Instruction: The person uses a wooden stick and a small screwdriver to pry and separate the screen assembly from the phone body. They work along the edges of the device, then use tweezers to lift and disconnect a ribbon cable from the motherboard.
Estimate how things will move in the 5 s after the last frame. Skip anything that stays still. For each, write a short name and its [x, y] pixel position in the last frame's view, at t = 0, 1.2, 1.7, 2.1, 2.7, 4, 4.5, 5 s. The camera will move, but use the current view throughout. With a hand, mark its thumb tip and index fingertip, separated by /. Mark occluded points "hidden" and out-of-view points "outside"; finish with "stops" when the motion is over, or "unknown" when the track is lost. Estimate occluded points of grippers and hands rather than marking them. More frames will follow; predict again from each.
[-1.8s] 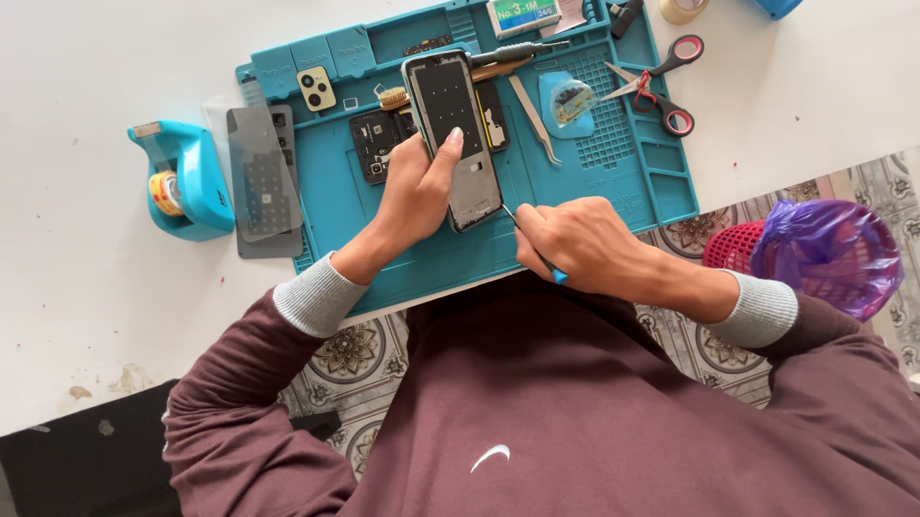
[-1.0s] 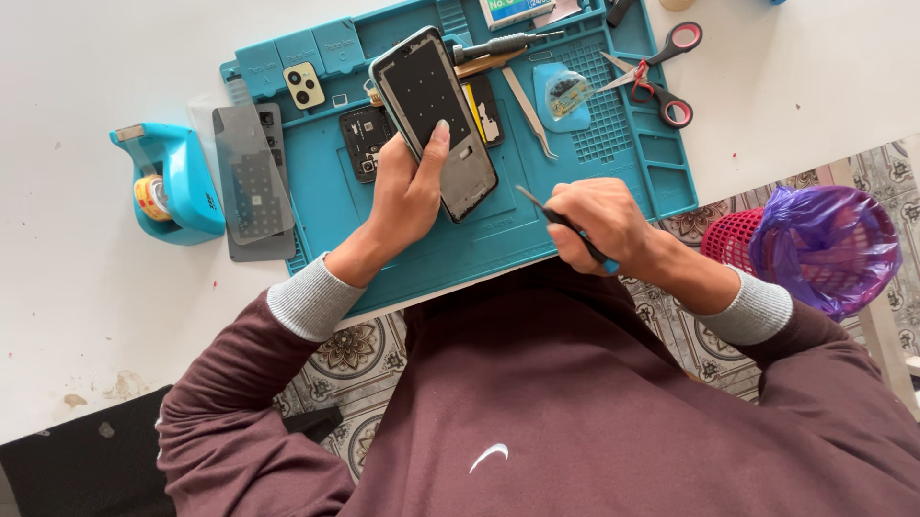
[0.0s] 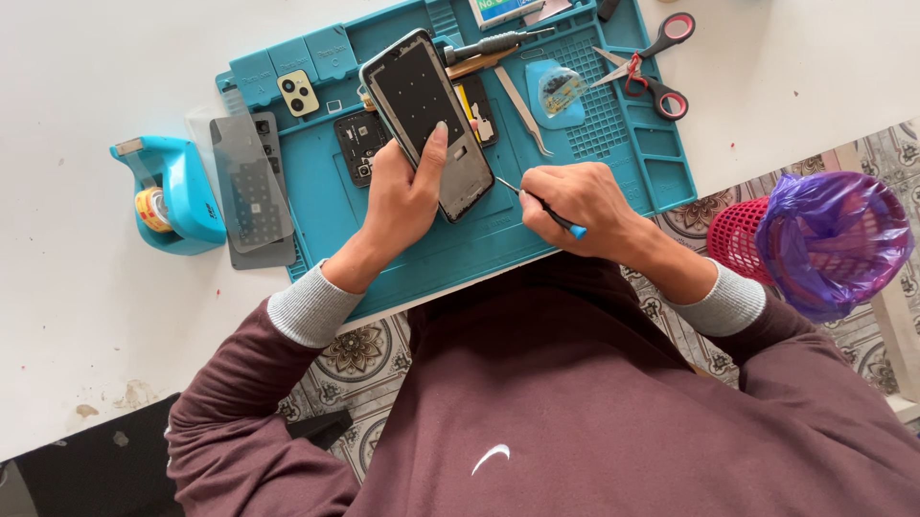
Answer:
phone frame with black and grey inner panel: [428, 126] [442, 134] [441, 132] [451, 139] stops
small black screwdriver with blue cap: [542, 207] [545, 210] [544, 212] [499, 259] [512, 249] [504, 240] [532, 224] [530, 222]
left hand: [443, 132]/[465, 131] [463, 149]/[485, 130] [463, 146]/[484, 128] [466, 153]/[486, 130] [465, 150]/[485, 130] [467, 149]/[486, 139] stops
right hand: [528, 198]/[540, 202] [531, 197]/[547, 207] [530, 199]/[546, 209] [489, 248]/[505, 251] [499, 235]/[517, 238] [486, 233]/[505, 235] [505, 225]/[525, 228] [515, 214]/[534, 218]

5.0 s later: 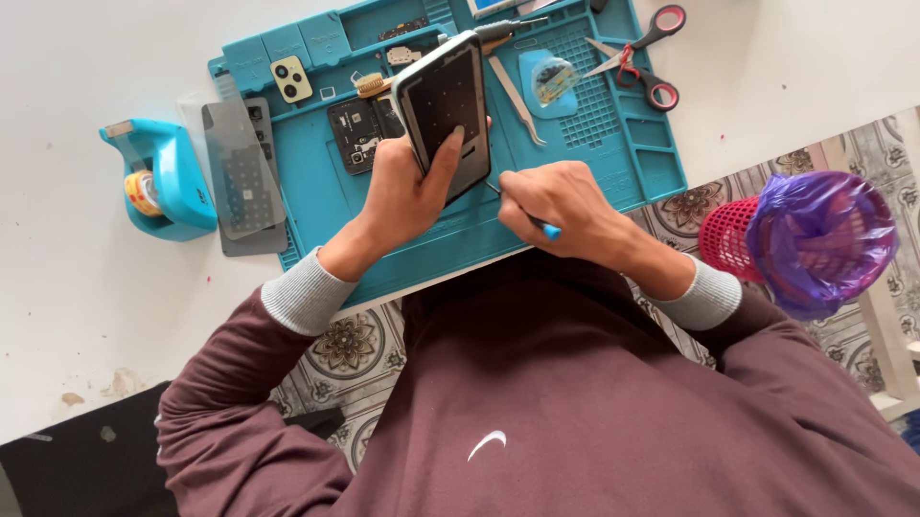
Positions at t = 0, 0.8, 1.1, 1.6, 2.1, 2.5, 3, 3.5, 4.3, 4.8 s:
phone frame with black and grey inner panel: [443, 118] [433, 111] [435, 116] [476, 186] [467, 117] [394, 100] [378, 125] [374, 129] [384, 134] [394, 140]
small black screwdriver with blue cap: [523, 208] [596, 168] [603, 161] [572, 144] [557, 84] [499, 126] [512, 160] [488, 211] stops
left hand: [460, 136]/[477, 124] [451, 121]/[454, 137] [447, 124]/[477, 111] [477, 186]/[505, 150] [355, 95]/[468, 83] [384, 111]/[379, 26] [372, 126]/[379, 39] [372, 131]/[372, 43] [383, 174]/[393, 45] [393, 192]/[407, 60]
right hand: [508, 201]/[527, 204] [579, 156]/[588, 181] [592, 146]/[609, 182] [546, 133]/[543, 155] [553, 62]/[528, 91] [484, 98]/[467, 128] [497, 150]/[505, 147] [471, 198]/[477, 199] [477, 203]/[482, 205] [470, 205]/[476, 208]

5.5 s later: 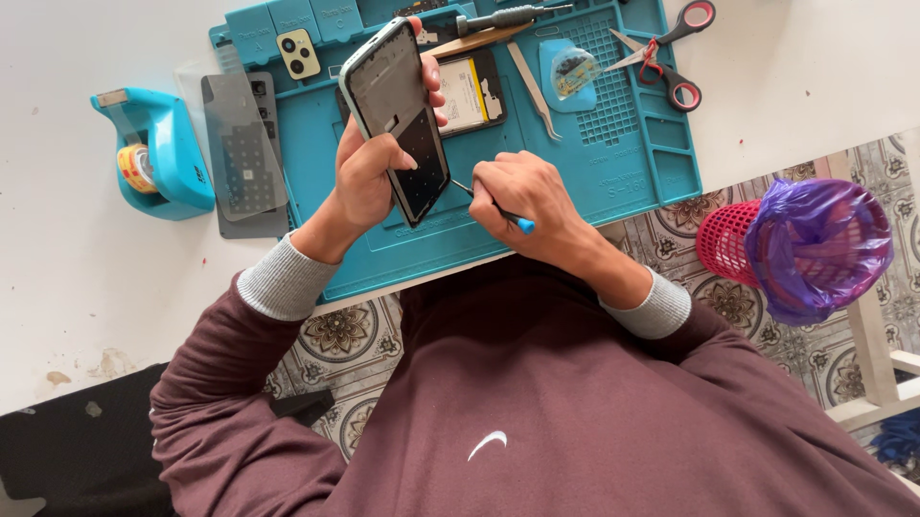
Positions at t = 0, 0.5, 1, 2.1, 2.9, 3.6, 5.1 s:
small black screwdriver with blue cap: [493, 205] [474, 193] [465, 137] [460, 157] [444, 93] [478, 121] [502, 225]
left hand: [396, 164]/[414, 39] [388, 129]/[411, 17] [402, 117]/[431, 33] [401, 78]/[420, 33] [410, 93]/[425, 80] [420, 102]/[436, 67] [420, 98]/[449, 66]
right hand: [477, 190]/[491, 199] [459, 179]/[472, 181] [446, 115]/[463, 117] [441, 137]/[449, 119] [428, 64]/[441, 68] [465, 96]/[467, 99] [481, 224]/[500, 229]

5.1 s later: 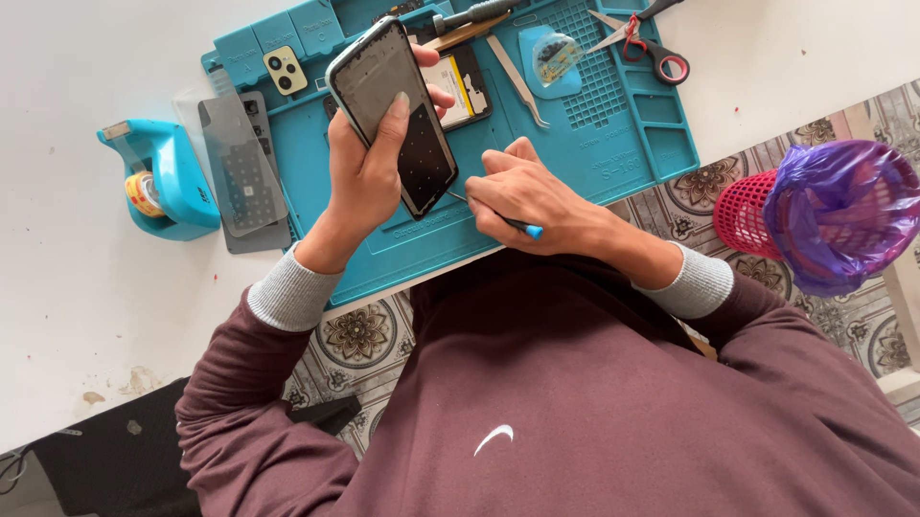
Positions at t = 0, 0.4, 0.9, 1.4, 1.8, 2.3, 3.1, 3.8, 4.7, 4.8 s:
phone frame with black and grey inner panel: [394, 118] [393, 116] [391, 116] [388, 110] [382, 106] [388, 106] [395, 109] [417, 134] [428, 140] [428, 140]
small black screwdriver with blue cap: [496, 213] [499, 208] [502, 200] [486, 204] [465, 167] [431, 102] [425, 109] [420, 158] [438, 129] [438, 129]
left hand: [399, 94]/[424, 60] [400, 93]/[424, 68] [397, 91]/[420, 56] [387, 88]/[403, 36] [382, 85]/[399, 34] [389, 88]/[406, 54] [402, 99]/[416, 78] [417, 130]/[431, 117] [423, 123]/[440, 120] [423, 122]/[440, 119]
right hand: [474, 214]/[495, 217] [478, 203]/[502, 209] [482, 198]/[506, 204] [478, 196]/[493, 205] [445, 154]/[472, 166] [426, 90]/[435, 90] [398, 68]/[416, 78] [387, 128]/[411, 130] [423, 108]/[441, 114] [424, 107]/[442, 114]

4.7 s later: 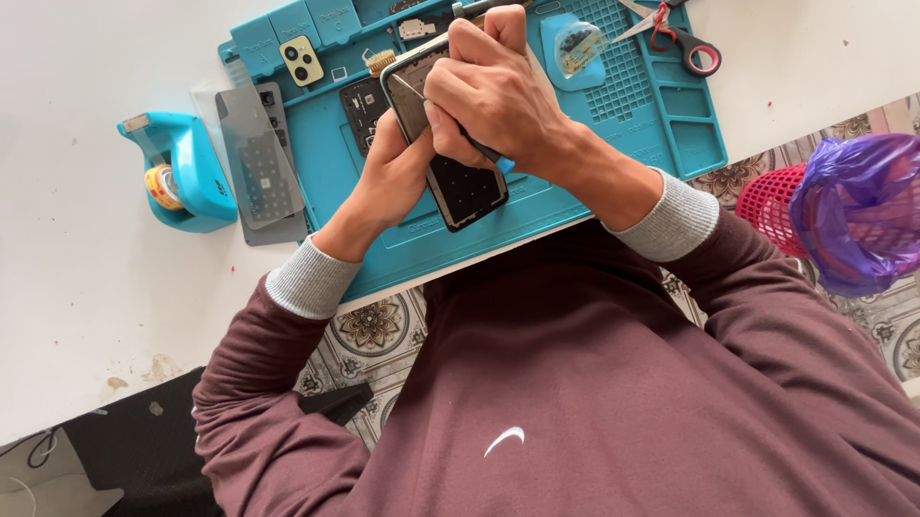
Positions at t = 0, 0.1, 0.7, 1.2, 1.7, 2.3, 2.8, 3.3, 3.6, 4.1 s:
phone frame with black and grey inner panel: [444, 134] [444, 134] [440, 132] [410, 103] [413, 104] [411, 99] [404, 95] [401, 96] [402, 94] [416, 104]
small black screwdriver with blue cap: [454, 124] [454, 124] [447, 120] [475, 97] [467, 102] [472, 94] [486, 137] [513, 185] [499, 169] [469, 113]
left hand: [439, 117]/[456, 113] [439, 116]/[457, 112] [435, 115]/[449, 123] [419, 94]/[435, 65] [424, 100]/[438, 73] [419, 96]/[426, 43] [412, 83]/[418, 28] [405, 78]/[406, 22] [407, 77]/[412, 22] [425, 110]/[441, 96]
right hand: [439, 101]/[458, 108] [440, 101]/[458, 108] [430, 101]/[457, 110] [458, 55]/[457, 60] [433, 78]/[446, 80] [443, 66]/[445, 57] [465, 115]/[474, 114] [497, 175]/[524, 190] [477, 148]/[502, 162] [451, 65]/[455, 63]

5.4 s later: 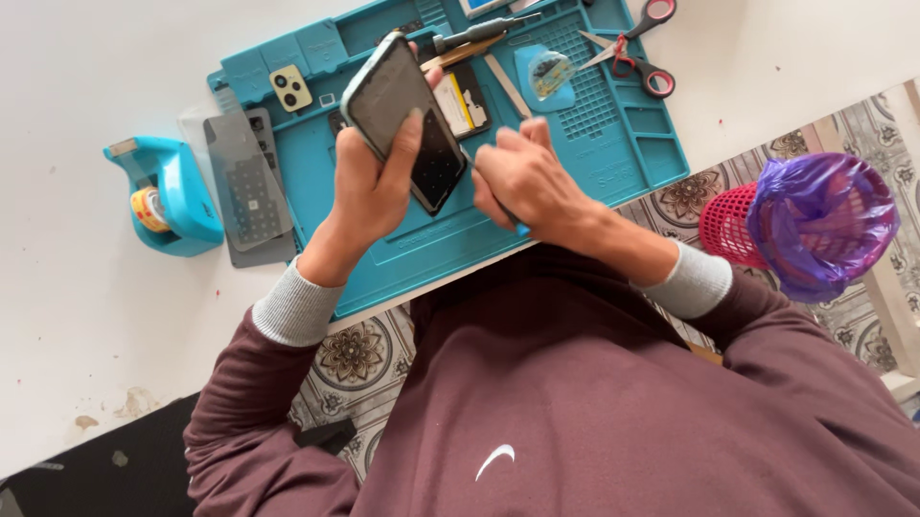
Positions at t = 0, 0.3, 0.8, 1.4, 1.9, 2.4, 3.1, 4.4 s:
small black screwdriver with blue cap: [493, 191] [465, 118] [493, 179] [479, 163] [511, 192] [506, 204] stops
left hand: [416, 117]/[427, 72] [421, 126]/[430, 129] [416, 107]/[431, 67] [403, 107]/[423, 78] [422, 122]/[443, 83] [426, 125]/[444, 91] stops
right hand: [472, 178]/[489, 188] [439, 81]/[458, 102] [467, 156]/[490, 172] [461, 147]/[480, 156] [495, 187]/[509, 194] [489, 196]/[505, 206] [488, 195]/[503, 202] [490, 191]/[519, 204]

